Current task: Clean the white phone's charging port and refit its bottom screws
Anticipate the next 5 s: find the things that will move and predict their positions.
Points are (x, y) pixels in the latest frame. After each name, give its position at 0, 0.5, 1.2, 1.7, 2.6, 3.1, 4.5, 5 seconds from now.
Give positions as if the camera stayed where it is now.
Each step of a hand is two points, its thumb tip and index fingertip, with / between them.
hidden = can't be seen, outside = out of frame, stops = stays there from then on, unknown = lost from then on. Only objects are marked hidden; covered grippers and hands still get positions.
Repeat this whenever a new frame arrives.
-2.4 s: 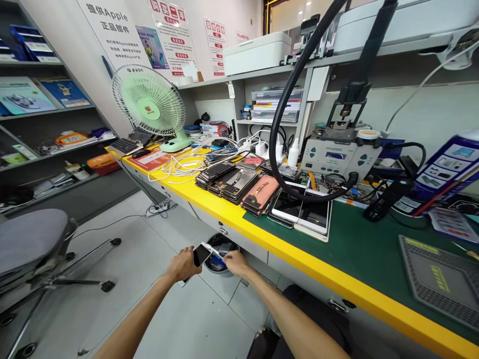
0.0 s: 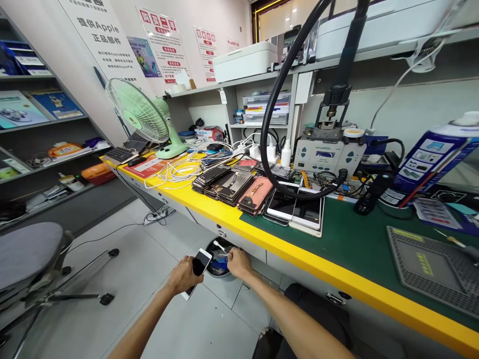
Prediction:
white smartphone: (198, 266) (198, 266) (197, 270) (201, 286) (198, 285) (195, 267) (204, 283) (248, 330)
white toothbrush with black grip: (224, 250) (220, 256) (216, 265) (219, 264) (217, 268) (219, 269) (239, 267) (315, 336)
left hand: (200, 269)/(197, 262) (200, 269)/(197, 262) (202, 271)/(202, 262) (201, 291)/(206, 271) (199, 292)/(205, 274) (200, 272)/(194, 263) (212, 296)/(200, 270) (248, 349)/(239, 296)
right hand: (223, 259)/(226, 256) (222, 262)/(225, 259) (223, 268)/(226, 270) (226, 266)/(228, 268) (227, 265)/(229, 267) (223, 269)/(226, 272) (248, 272)/(244, 283) (335, 357)/outside

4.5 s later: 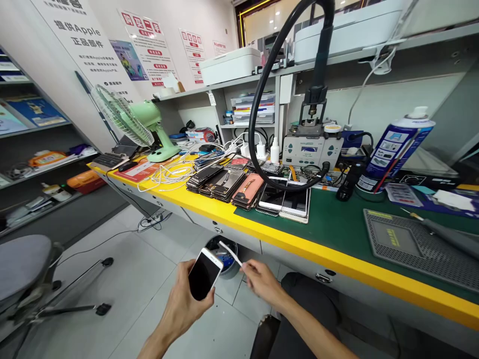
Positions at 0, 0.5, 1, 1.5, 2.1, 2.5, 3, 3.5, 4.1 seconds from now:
white smartphone: (203, 275) (244, 304) (275, 342) (264, 347) (265, 354) (259, 349) (259, 350) (250, 331) (241, 313)
white toothbrush with black grip: (236, 258) (301, 303) (351, 331) (350, 326) (345, 293) (351, 344) (354, 333) (335, 333) (297, 346)
left hand: (211, 286)/(199, 264) (245, 322)/(234, 276) outside/(273, 301) outside/(266, 302) outside/(267, 309) outside/(262, 310) outside/(261, 309) outside/(249, 302) (244, 339)/(229, 292)
right hand: (244, 262)/(241, 272) (317, 315)/(314, 339) (368, 337)/(361, 339) (373, 339)/(372, 346) (358, 303)/(355, 309) (370, 357)/outside (370, 348)/(371, 356) (352, 345)/(353, 354) outside

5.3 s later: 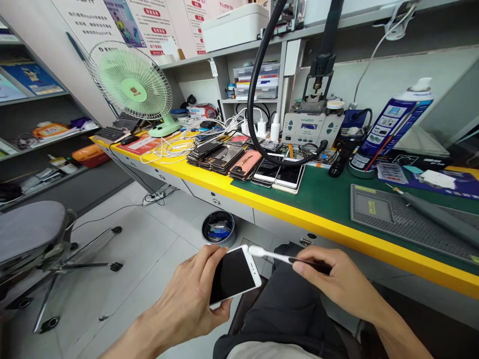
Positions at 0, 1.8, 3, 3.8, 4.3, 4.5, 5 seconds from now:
white smartphone: (234, 275) (357, 198) (396, 176) (368, 181) (372, 182) (372, 186) (372, 187)
white toothbrush with black grip: (287, 259) (432, 170) hidden (433, 186) stops
dark gray pen-shaped electric tool: (445, 219) (445, 219) (475, 204) (441, 179) (421, 195) stops
left hand: (219, 291)/(229, 252) (370, 214)/(353, 177) (420, 170)/(416, 150) (358, 193)/(373, 162) (377, 201)/(387, 161) (376, 203)/(387, 164) (377, 204)/(385, 166)
right hand: (294, 265)/(296, 273) (449, 175)/(454, 175) (464, 171)/(441, 175) (434, 159)/(417, 185) (413, 180)/(406, 200) (416, 175)/(405, 205) (417, 170)/(407, 204)

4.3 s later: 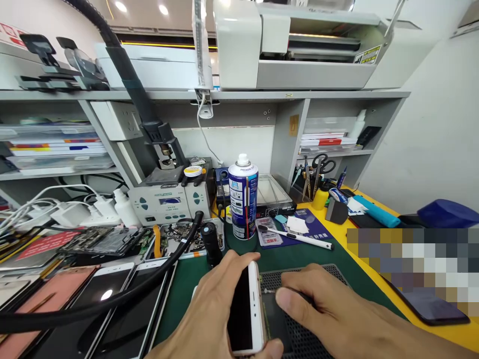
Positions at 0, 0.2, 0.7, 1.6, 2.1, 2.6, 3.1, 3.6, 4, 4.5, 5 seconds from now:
white smartphone: (247, 309) (251, 312) (251, 313) (253, 312) (253, 313) (253, 314) (253, 315) stops
dark gray pen-shaped electric tool: (299, 300) (301, 302) (301, 308) (301, 309) (303, 310) (303, 311) (304, 314) stops
left hand: (264, 344)/(251, 258) (265, 346)/(254, 258) (267, 350)/(254, 260) (268, 341)/(258, 258) (268, 341)/(258, 259) (270, 346)/(255, 260) (271, 346)/(260, 261) (275, 346)/(260, 262) (269, 348)/(258, 263) (274, 354)/(261, 264) outside/(267, 267)
right hand: (282, 298)/(292, 319) (281, 292)/(294, 325) (277, 297)/(294, 333) (278, 302)/(287, 331) (275, 298)/(292, 333) (277, 303)/(297, 339) (278, 308)/(295, 339) (278, 305)/(295, 339) (278, 307)/(296, 340) (276, 308)/(289, 333) (277, 312)/(290, 334)

